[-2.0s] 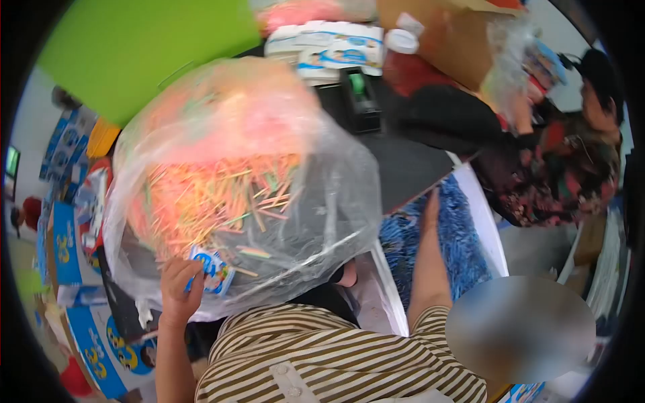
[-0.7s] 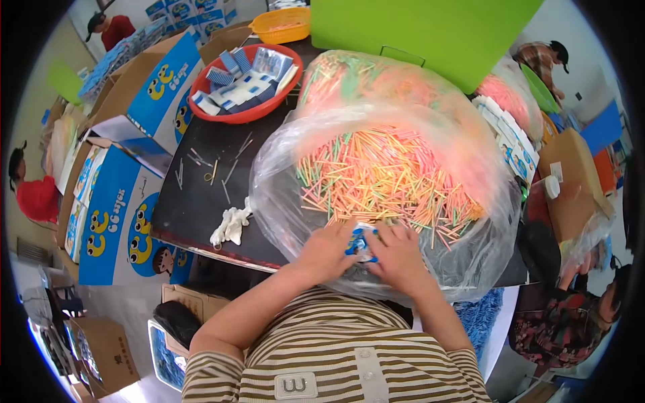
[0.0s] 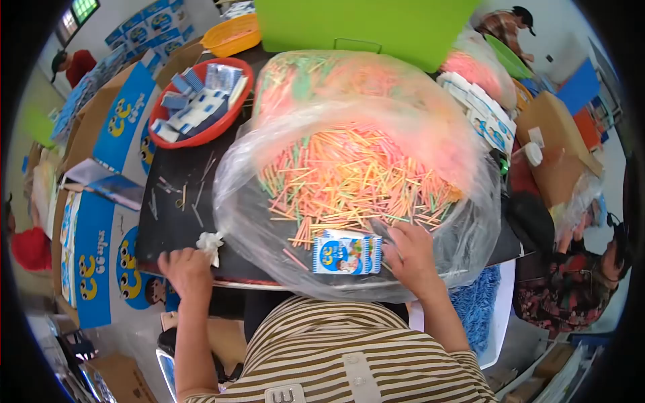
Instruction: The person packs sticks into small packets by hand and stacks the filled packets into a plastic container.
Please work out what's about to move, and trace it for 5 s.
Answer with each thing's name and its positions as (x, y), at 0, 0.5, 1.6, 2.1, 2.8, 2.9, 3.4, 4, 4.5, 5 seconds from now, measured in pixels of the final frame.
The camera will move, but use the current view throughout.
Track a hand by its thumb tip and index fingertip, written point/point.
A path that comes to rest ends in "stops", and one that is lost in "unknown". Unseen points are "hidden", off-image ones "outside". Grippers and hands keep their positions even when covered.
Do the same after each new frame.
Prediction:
bunch of colored sticks: hidden hidden hidden hidden (357, 178) (358, 182) (311, 204) (349, 181) (321, 184) (320, 187)
left hand: (204, 256)/(202, 255) (360, 273)/(364, 235) (328, 251)/(326, 226) (331, 253)/(329, 231) (370, 178)/(371, 174) (359, 174)/(364, 170) (322, 206)/(320, 195) (362, 182)/(368, 183) (322, 173)/(333, 175) (327, 182)/(329, 175)
right hand: (388, 249)/(392, 229) (404, 200)/(393, 186) (394, 189)/(395, 169) (379, 205)/(377, 192) (354, 207)/(346, 199) (357, 202)/(349, 196) (370, 204)/(365, 188) (352, 212)/(342, 205) (333, 205)/(337, 199) (329, 213)/(331, 207)

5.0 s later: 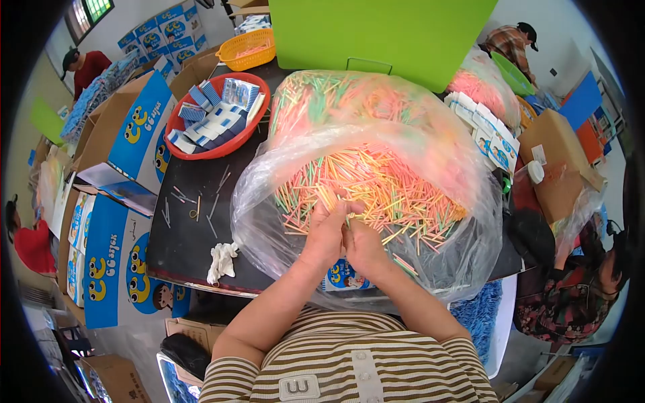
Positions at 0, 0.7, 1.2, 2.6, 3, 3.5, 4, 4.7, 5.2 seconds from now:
blue printed packet: (345, 276) (345, 276) (345, 276) (364, 269) (356, 269) (361, 271) (367, 271) (427, 223) (434, 219)
bunch of colored sticks: (334, 205) (323, 210) (328, 213) (378, 254) (382, 250) (382, 255) hidden hidden hidden
left hand: (340, 201)/(342, 194) (330, 210)/(338, 208) (339, 213)/(346, 207) (355, 262)/(353, 254) (352, 257)/(347, 254) (360, 260)/(362, 253) (365, 267)/(367, 257) (360, 278)/(360, 263) (340, 252)/(337, 238)
right hand: (341, 229)/(343, 224) (361, 213)/(363, 216) (353, 218)/(355, 216) (398, 261)/(393, 257) (390, 252)/(385, 246) (396, 265)/(387, 253) (380, 274)/(373, 253) (426, 215)/(430, 202) (363, 214)/(369, 199)

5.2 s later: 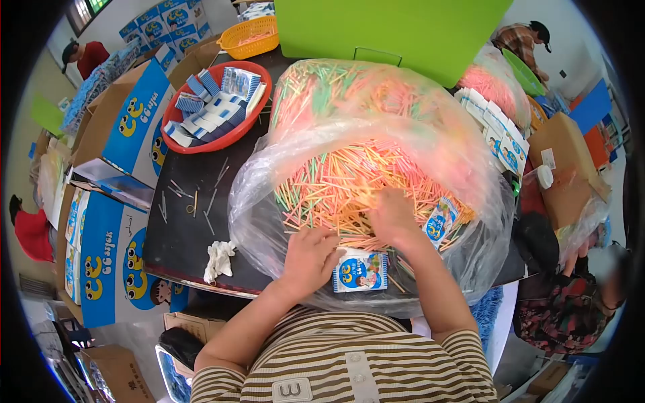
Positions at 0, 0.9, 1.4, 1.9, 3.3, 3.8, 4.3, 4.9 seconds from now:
bunch of colored sticks: (375, 211) (320, 192) (360, 229) (404, 258) (400, 244) (391, 242) (388, 246) (384, 247)
left hand: (341, 255)/(339, 241) (329, 188)/(342, 190) (373, 245)/(381, 237) (365, 271)/(365, 254) (362, 254)/(360, 251) (364, 252)/(367, 247) (365, 249)/(369, 242) (358, 255)/(356, 254)
right hand: (367, 214)/(375, 199) (370, 216)/(377, 203) (366, 238)/(365, 216) (411, 263)/(407, 258) (414, 257)/(406, 245) (406, 251)/(401, 244) (402, 251)/(400, 241) (399, 255)/(397, 244)

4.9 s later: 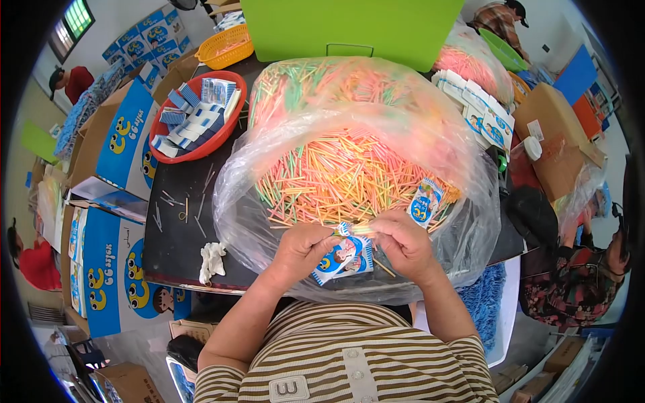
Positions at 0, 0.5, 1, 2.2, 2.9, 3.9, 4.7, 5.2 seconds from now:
blue printed packet: (337, 256) (354, 244) (415, 212) (427, 216) stops
bunch of colored sticks: hidden hidden hidden (327, 188) (322, 197) (344, 220) (390, 237) (355, 242)
left hand: (338, 241)/(336, 241) (348, 250)/(352, 234) (345, 273)/(348, 253) (336, 186)/(347, 183) (324, 183)/(341, 189) (356, 232)/(352, 240) (349, 257)/(353, 227) (334, 245)/(336, 238)
right hand: (377, 237)/(373, 226) (387, 259)/(400, 211) (406, 222)/(409, 201) (339, 212)/(335, 205) (344, 223)/(349, 223) (347, 194)/(344, 192) (388, 246)/(388, 245) (357, 241)/(358, 238)

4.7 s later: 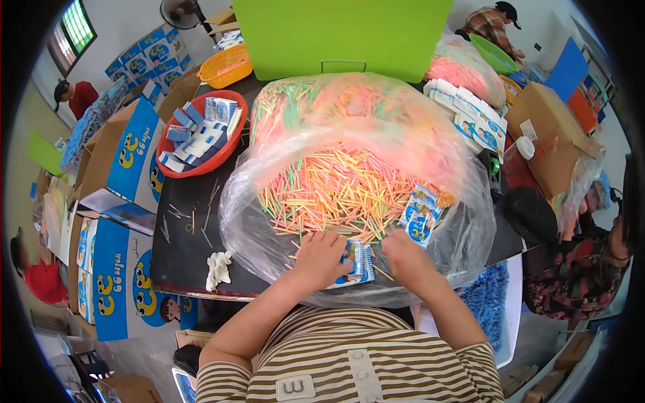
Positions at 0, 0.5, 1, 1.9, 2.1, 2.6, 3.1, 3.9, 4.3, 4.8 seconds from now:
blue printed packet: (353, 262) (340, 260) (330, 255) (330, 253) (334, 255) (329, 255) (339, 265) (345, 241) (396, 242) (416, 228)
bunch of colored sticks: (385, 241) (353, 247) (364, 237) (365, 242) (368, 225) (382, 238) (365, 233) (352, 237) hidden hidden
left hand: (348, 262)/(350, 233) (333, 250)/(334, 244) (336, 256)/(327, 255) (328, 244)/(330, 240) (334, 249)/(336, 246) (329, 243)/(330, 242) (344, 255)/(340, 256) (341, 246)/(349, 242) (343, 250)/(344, 243) (338, 263)/(323, 236)
right hand: (383, 250)/(383, 248) (354, 246)/(355, 243) (370, 231)/(369, 232) (369, 245)/(368, 243) (375, 225)/(375, 221) (384, 250)/(382, 247) (376, 241)/(374, 236) (382, 261)/(394, 216) (410, 249)/(405, 243) (413, 219)/(418, 214)

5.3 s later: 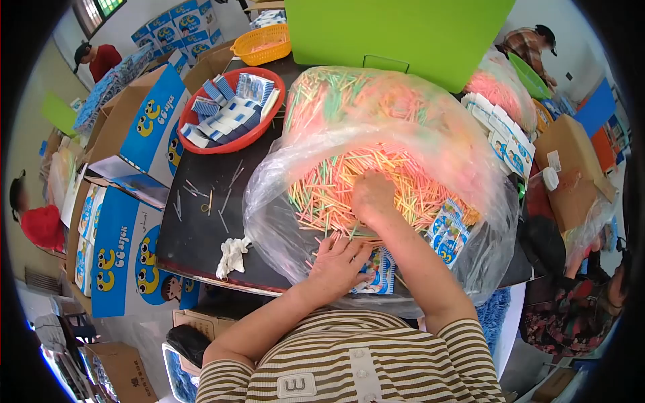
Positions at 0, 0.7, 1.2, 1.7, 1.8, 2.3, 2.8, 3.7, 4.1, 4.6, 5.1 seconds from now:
blue printed packet: (372, 270) (372, 270) (372, 270) (372, 270) (372, 270) (372, 270) (372, 270) (380, 260) (370, 274) (389, 265) (444, 267)
bunch of colored sticks: hidden (351, 191) (308, 181) (345, 205) (346, 209) (361, 224) (387, 270) (401, 255) (408, 248) (402, 268) hidden
left hand: (368, 278)/(370, 245) (361, 190)/(370, 185) (317, 175)/(331, 173) (349, 200)/(365, 205) (359, 208)/(371, 210) (373, 236)/(380, 235) (393, 278)/(395, 261) (371, 264)/(366, 256) (377, 261)/(374, 261) (383, 276)/(389, 265) (374, 281)/(379, 262)
right hand: (355, 193)/(364, 187) (358, 214)/(355, 215) (370, 195)/(376, 186) (372, 232)/(369, 205) (370, 236)/(368, 202) (381, 254)/(388, 209) (399, 272)/(397, 268) (390, 271)/(388, 264) (416, 254)/(416, 245) (422, 284)/(435, 246) (465, 258)/(471, 237)

